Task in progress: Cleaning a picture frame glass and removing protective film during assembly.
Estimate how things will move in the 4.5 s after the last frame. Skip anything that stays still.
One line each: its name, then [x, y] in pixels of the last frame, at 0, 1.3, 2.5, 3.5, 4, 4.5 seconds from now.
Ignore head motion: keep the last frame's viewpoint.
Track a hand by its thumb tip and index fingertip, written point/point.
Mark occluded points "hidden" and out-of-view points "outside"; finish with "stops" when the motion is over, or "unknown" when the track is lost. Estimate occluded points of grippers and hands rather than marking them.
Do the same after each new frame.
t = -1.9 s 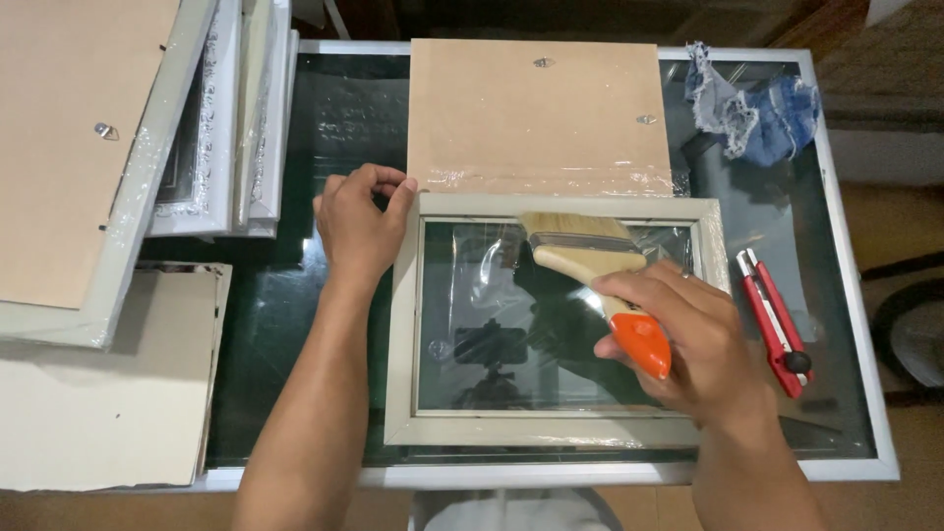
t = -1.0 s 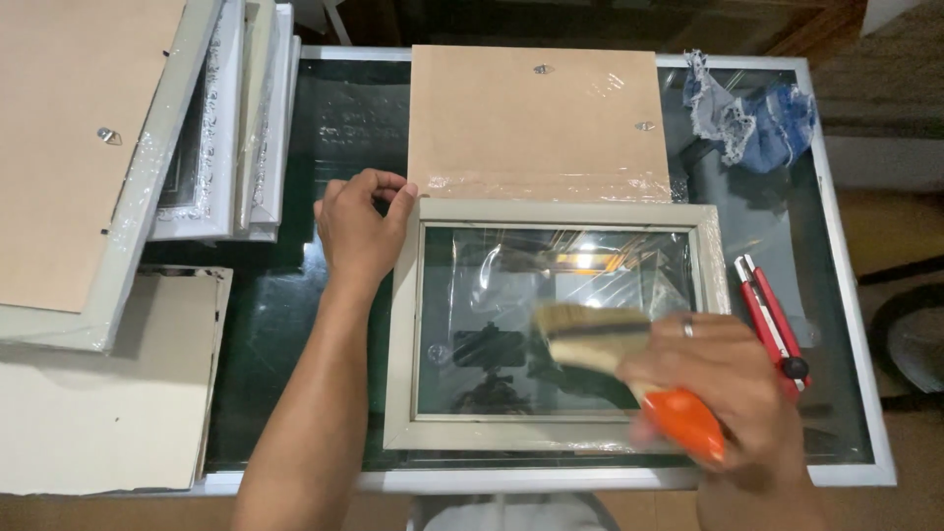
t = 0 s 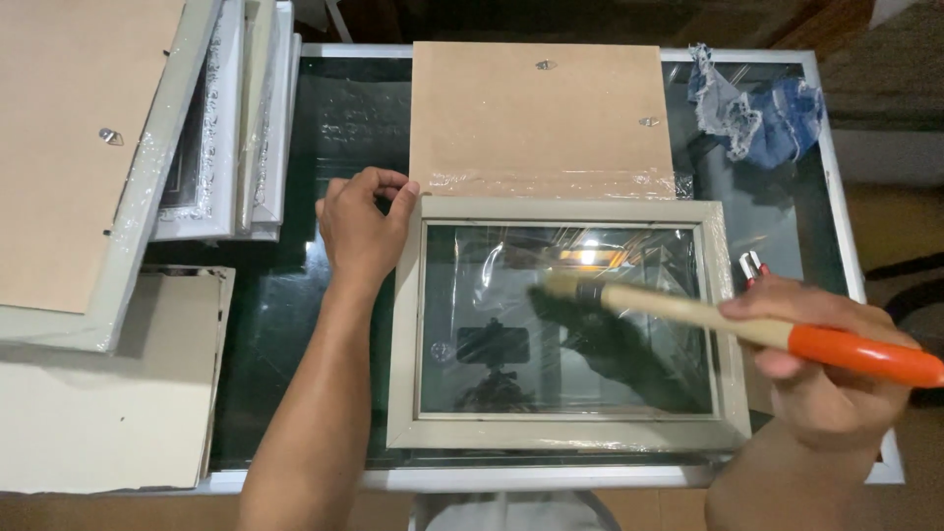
wide paintbrush with orange-tipped wooden handle: [693, 314] [737, 357] [631, 470] [516, 394] [833, 239] [571, 323]
right hand: [758, 356]/[734, 316] [846, 387]/[774, 349] [710, 477]/[656, 459] [553, 436]/[554, 419] [905, 248]/[907, 242] [609, 342]/[602, 319]

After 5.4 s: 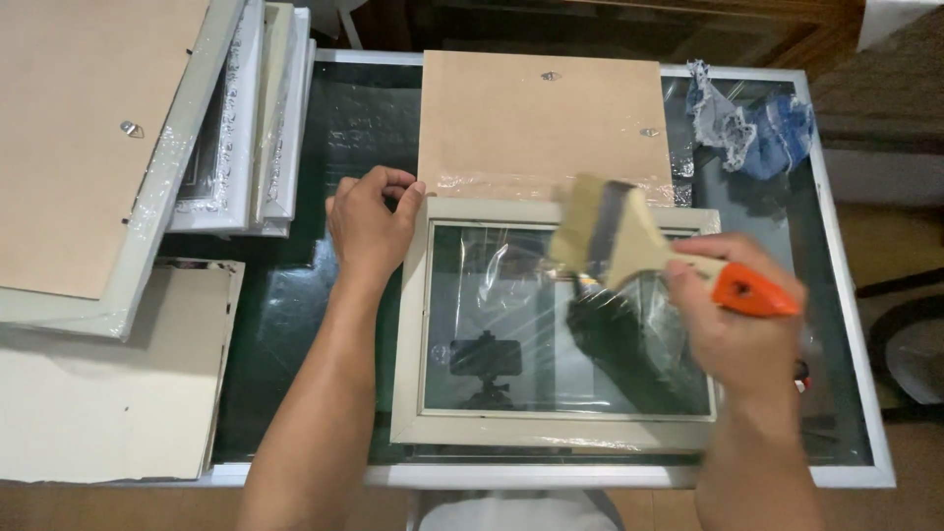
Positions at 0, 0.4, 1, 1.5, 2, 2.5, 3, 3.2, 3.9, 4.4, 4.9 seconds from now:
wide paintbrush with orange-tipped wooden handle: [652, 251] [627, 264] [735, 218] [680, 258] [604, 382] [704, 320] [852, 188] [747, 337] [799, 188] [754, 259] [697, 425]
right hand: [676, 269]/[682, 252] [668, 308]/[675, 272] [760, 257]/[774, 235] [724, 261]/[726, 254] [643, 356]/[626, 359] [788, 297]/[757, 295] [894, 221]/[890, 211] [839, 305]/[795, 307] [824, 245]/[841, 225] [814, 307]/[810, 274] [789, 429]/[742, 418]

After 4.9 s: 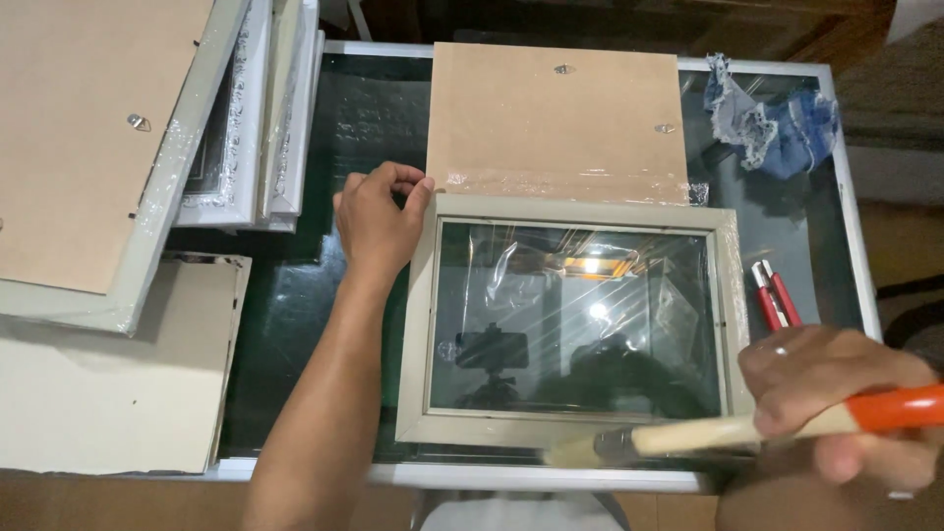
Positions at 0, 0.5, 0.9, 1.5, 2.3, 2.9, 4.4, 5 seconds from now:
wide paintbrush with orange-tipped wooden handle: [715, 432] [630, 413] [571, 282] [539, 310] [542, 401] [869, 238] [752, 255] [531, 270]
right hand: [815, 440]/[763, 427] [678, 460]/[661, 444] [598, 367]/[589, 315] [598, 398]/[570, 343] [588, 490]/[576, 439] [935, 300]/[926, 279] [820, 252]/[823, 248] [583, 293]/[579, 254]

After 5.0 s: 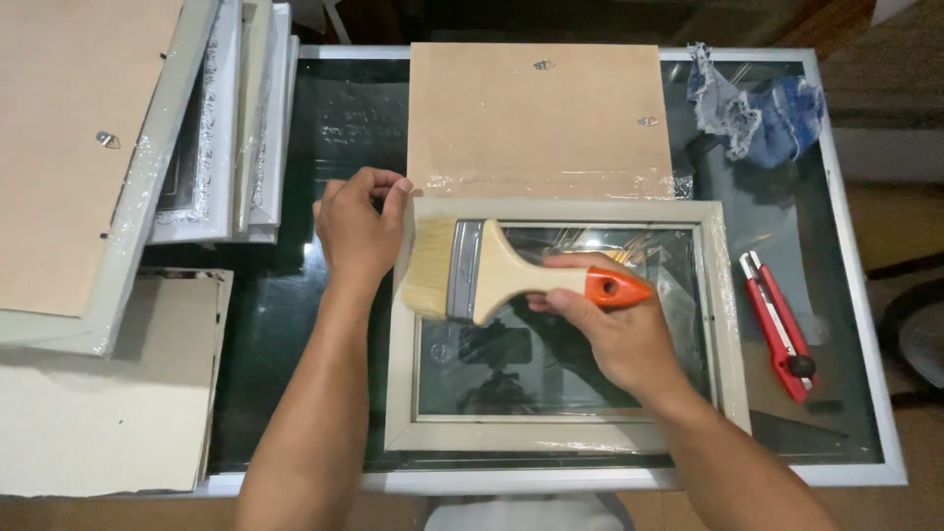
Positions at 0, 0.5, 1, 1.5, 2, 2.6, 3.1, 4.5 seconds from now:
wide paintbrush with orange-tipped wooden handle: [510, 274] [849, 196] [787, 252] [631, 414] [636, 263] [600, 240] [578, 334] [475, 260]
left hand: [401, 187]/[398, 192] [400, 190]/[399, 193] [401, 189]/[399, 192] [401, 188]/[398, 192] [400, 192]/[399, 195] [404, 192]/[400, 196] [408, 192]/[404, 193] [474, 268]/[477, 225]
right hand: [563, 295]/[558, 256] [926, 231]/[917, 207] [893, 234]/[866, 230] [682, 442]/[676, 451] [626, 322]/[629, 294] [596, 318]/[600, 281] [663, 359]/[636, 329] [681, 229]/[677, 193]

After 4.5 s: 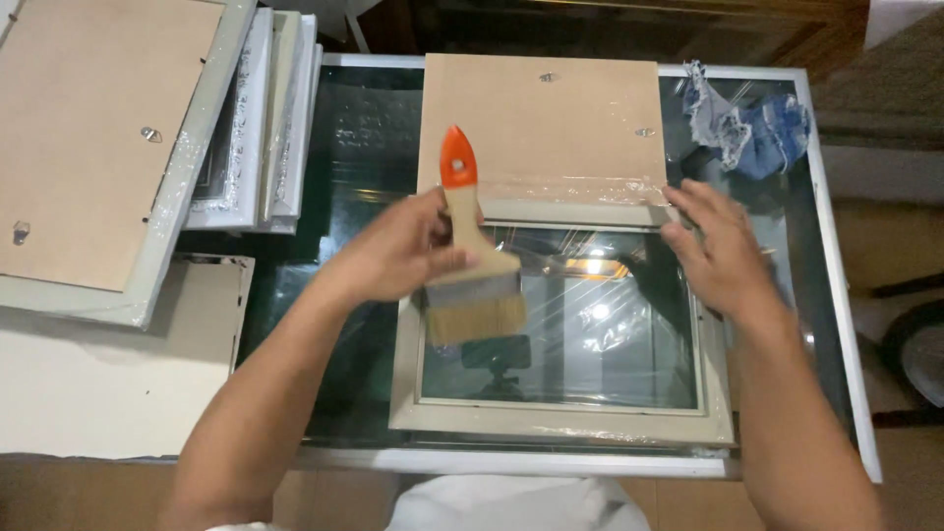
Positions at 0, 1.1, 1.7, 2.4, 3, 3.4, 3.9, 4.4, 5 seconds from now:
wide paintbrush with orange-tipped wooden handle: [469, 251] [584, 306] [661, 296] [674, 358] [682, 212] [540, 223] [488, 240] [629, 261] [423, 272]
left hand: [467, 257]/[471, 218] [584, 318]/[594, 277] [651, 303]/[653, 270] [685, 363]/[689, 324] [703, 211]/[686, 172] [551, 230]/[548, 206] [505, 226]/[495, 207] [636, 251]/[640, 233] [438, 266]/[432, 253]
right hand: [664, 228]/[663, 194] [672, 217]/[652, 203] [693, 213]/[658, 204] [741, 197]/[691, 180] [743, 194]/[722, 154] [708, 199]/[683, 179] [723, 190]/[680, 180] [732, 193]/[682, 177] [702, 197]/[671, 183]

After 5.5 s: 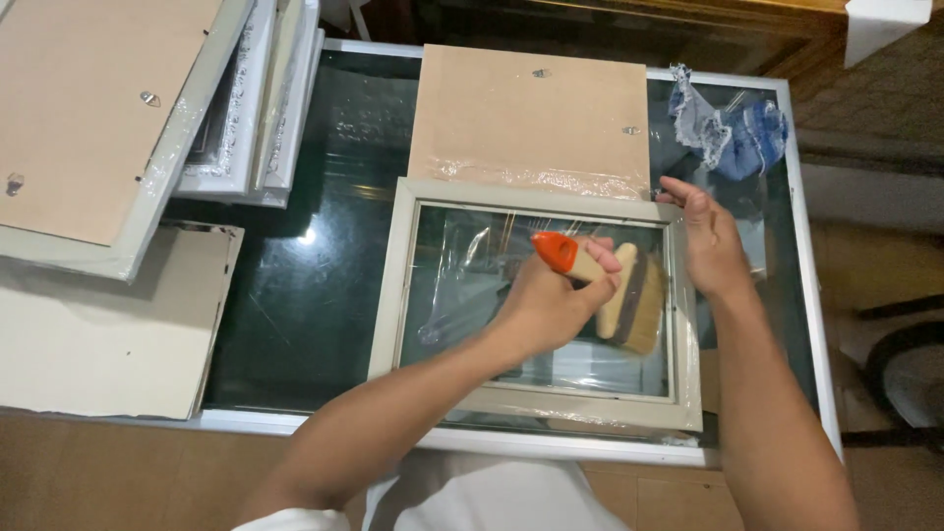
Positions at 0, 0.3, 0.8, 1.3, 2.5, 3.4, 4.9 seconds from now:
wide paintbrush with orange-tipped wooden handle: [605, 285] [415, 285] [596, 325] [395, 320] [504, 246] [582, 252] [676, 313]
left hand: [613, 282]/[614, 267] [423, 276]/[421, 262] [593, 329]/[592, 319] [400, 316]/[399, 314] [513, 234]/[521, 196] [597, 252]/[600, 213] [697, 305]/[695, 267]
right hand: [698, 190]/[661, 181] [694, 189]/[661, 181] [691, 192]/[664, 182] [685, 197]/[663, 185] [682, 196]/[656, 186] [675, 203]/[649, 190] [786, 183]/[706, 156]

